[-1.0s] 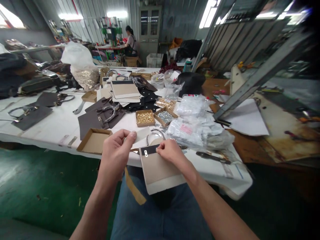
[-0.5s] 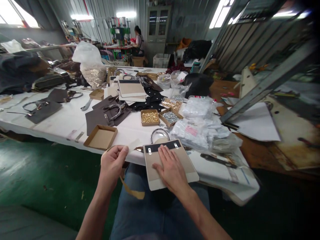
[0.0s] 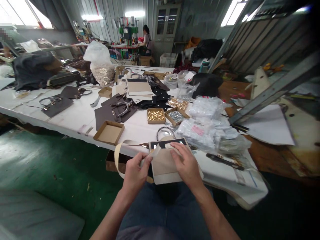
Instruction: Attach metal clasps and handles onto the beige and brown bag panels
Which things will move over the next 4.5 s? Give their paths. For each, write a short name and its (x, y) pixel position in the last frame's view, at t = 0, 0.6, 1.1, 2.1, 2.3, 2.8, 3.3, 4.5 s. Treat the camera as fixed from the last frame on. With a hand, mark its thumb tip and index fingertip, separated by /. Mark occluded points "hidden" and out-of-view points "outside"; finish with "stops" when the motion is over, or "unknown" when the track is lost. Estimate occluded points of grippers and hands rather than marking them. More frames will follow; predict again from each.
beige tape strip: (118, 155) (120, 162) (124, 161) (126, 158) (126, 158) (130, 158) (130, 158) (115, 168)
left hand: (150, 157)/(151, 162) (150, 169)/(154, 168) (150, 161)/(154, 170) (155, 154)/(157, 162) (155, 154)/(157, 162) (159, 155)/(162, 162) (155, 154)/(156, 162) (126, 165)/(128, 176)
right hand: (169, 152)/(168, 144) (152, 167)/(153, 154) (156, 154)/(157, 155) (154, 145)/(154, 144) (153, 147)/(152, 146) (153, 150)/(153, 148) (154, 150)/(158, 152) (154, 142)/(156, 142)

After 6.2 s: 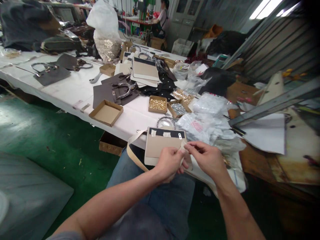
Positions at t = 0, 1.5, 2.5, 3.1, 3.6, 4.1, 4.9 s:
beige tape strip: (130, 151) (140, 155) (144, 161) (146, 164) (112, 143) (115, 126) (118, 124)
left hand: (188, 148)/(187, 159) (183, 141)/(188, 147) (189, 149)/(186, 158) (201, 155)/(205, 164) (143, 133)/(143, 138) (139, 125)/(137, 126) (141, 118)/(138, 123)
right hand: (186, 145)/(185, 145) (179, 134)/(181, 131) (181, 140)/(178, 135) (180, 140)/(182, 139) (178, 137)/(178, 132) (179, 138)/(180, 132) (181, 134)/(180, 132)

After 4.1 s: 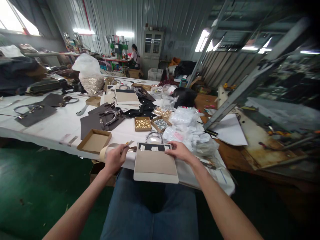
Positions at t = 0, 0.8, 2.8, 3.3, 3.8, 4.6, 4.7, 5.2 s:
beige bag panel with black strip and handle: (155, 163) (156, 163) hidden (39, 103) stops
beige tape strip: (104, 153) (108, 151) (111, 150) (112, 149) (112, 149) (111, 144) (110, 142) (109, 139)
left hand: (127, 148)/(126, 148) (128, 140)/(126, 145) (127, 140)/(126, 143) unknown

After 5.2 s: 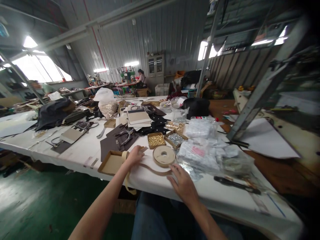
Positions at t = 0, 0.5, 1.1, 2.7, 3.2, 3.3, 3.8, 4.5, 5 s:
brown bag panel with handle and beige backing: (138, 116) (138, 116) (138, 116) (139, 115) (148, 103) (155, 98) (176, 176) (169, 197) (165, 213)
left hand: (144, 153)/(142, 148) (139, 157)/(139, 149) (125, 188)/(125, 187) unknown
right hand: (170, 176)/(169, 166) (170, 177)/(170, 166) (169, 178)/(170, 168) (130, 121)/(136, 118) (150, 97)/(150, 96) (161, 88)/(160, 85) (205, 179)/(205, 172) (194, 211)/(193, 191) (182, 219)/(181, 182)

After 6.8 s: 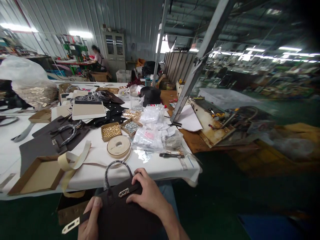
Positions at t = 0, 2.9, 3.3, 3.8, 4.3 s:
brown bag panel with handle and beige backing: (129, 215) (126, 206) (124, 206) (121, 150) (125, 150)
small gold metal clasp: hidden (146, 129) (149, 128) (148, 135) (133, 160)
left hand: (100, 198)/(101, 209) (92, 198)/(99, 194) (89, 198)/(97, 195) (104, 135)/(105, 138) (128, 166)/(127, 155)
right hand: (128, 204)/(133, 186) (153, 133)/(149, 134) (152, 128)/(151, 127) (148, 132)/(151, 129) (138, 157)/(141, 151)

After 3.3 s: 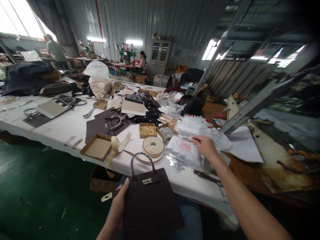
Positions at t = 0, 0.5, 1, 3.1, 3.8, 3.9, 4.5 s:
brown bag panel with handle and beige backing: (151, 203) (158, 151) (160, 152) stops
small gold metal clasp: (190, 139) (194, 146) (178, 166) (201, 226) (184, 221) (182, 220) (175, 216)
left hand: (131, 179)/(134, 180) (151, 132)/(150, 135) (176, 170)/(173, 158) (206, 230)/(200, 224) (185, 221)/(188, 222) (183, 222)/(186, 222) (178, 219)/(177, 217)
right hand: (194, 140)/(192, 139) (197, 144)/(199, 141) (183, 165)/(185, 160) (201, 230)/(192, 226) (187, 216)/(186, 225) (185, 215)/(184, 224) (181, 216)/(177, 217)

